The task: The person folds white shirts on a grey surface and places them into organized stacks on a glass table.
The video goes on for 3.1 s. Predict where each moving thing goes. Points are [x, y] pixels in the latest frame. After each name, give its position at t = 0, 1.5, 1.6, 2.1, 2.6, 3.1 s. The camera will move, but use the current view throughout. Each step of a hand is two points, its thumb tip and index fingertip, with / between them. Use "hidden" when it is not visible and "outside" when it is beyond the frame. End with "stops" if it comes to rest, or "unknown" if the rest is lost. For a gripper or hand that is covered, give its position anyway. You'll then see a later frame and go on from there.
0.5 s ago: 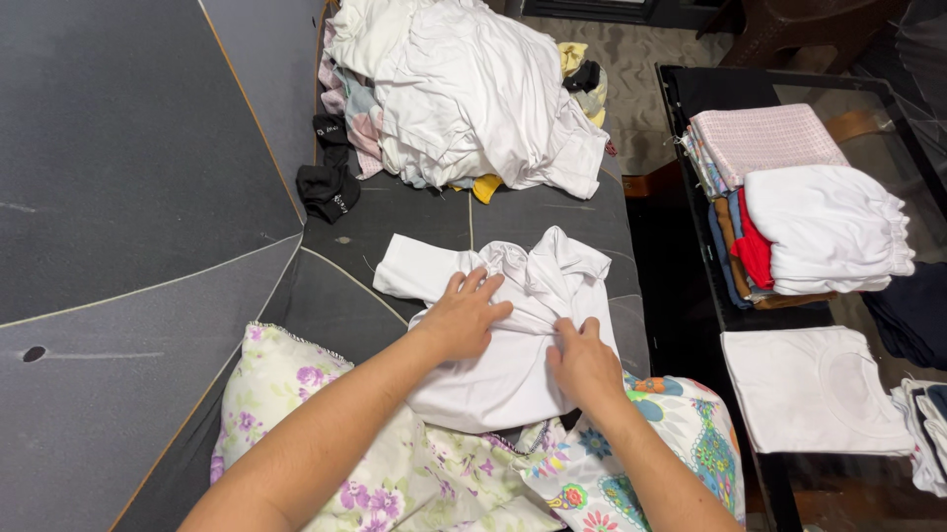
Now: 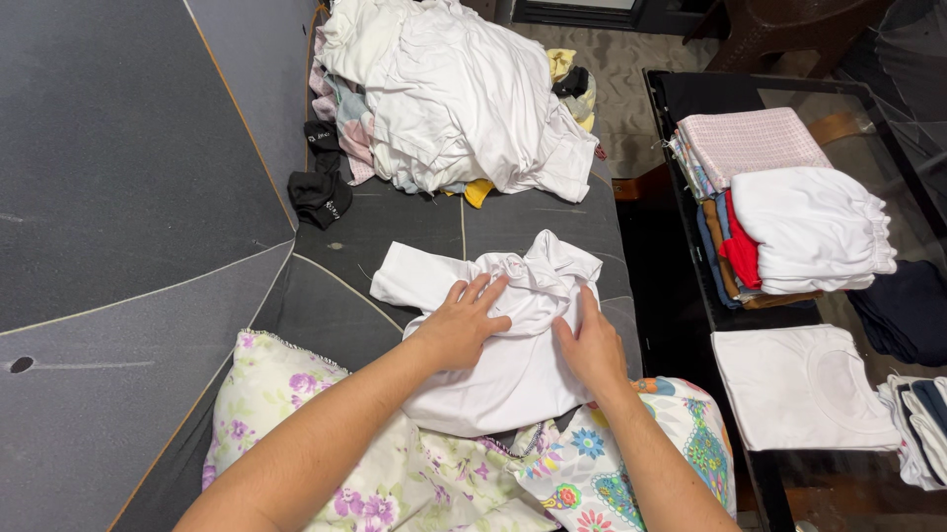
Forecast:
white T-shirt: [500, 334] [565, 204] [561, 177] [594, 145] [577, 213] [783, 167]
left hand: [476, 341]/[502, 329] outside outside outside outside outside
right hand: [557, 325]/[585, 287] [798, 132]/[822, 120] [818, 86]/[838, 63] [875, 56]/[885, 55] [889, 45]/[857, 66] outside

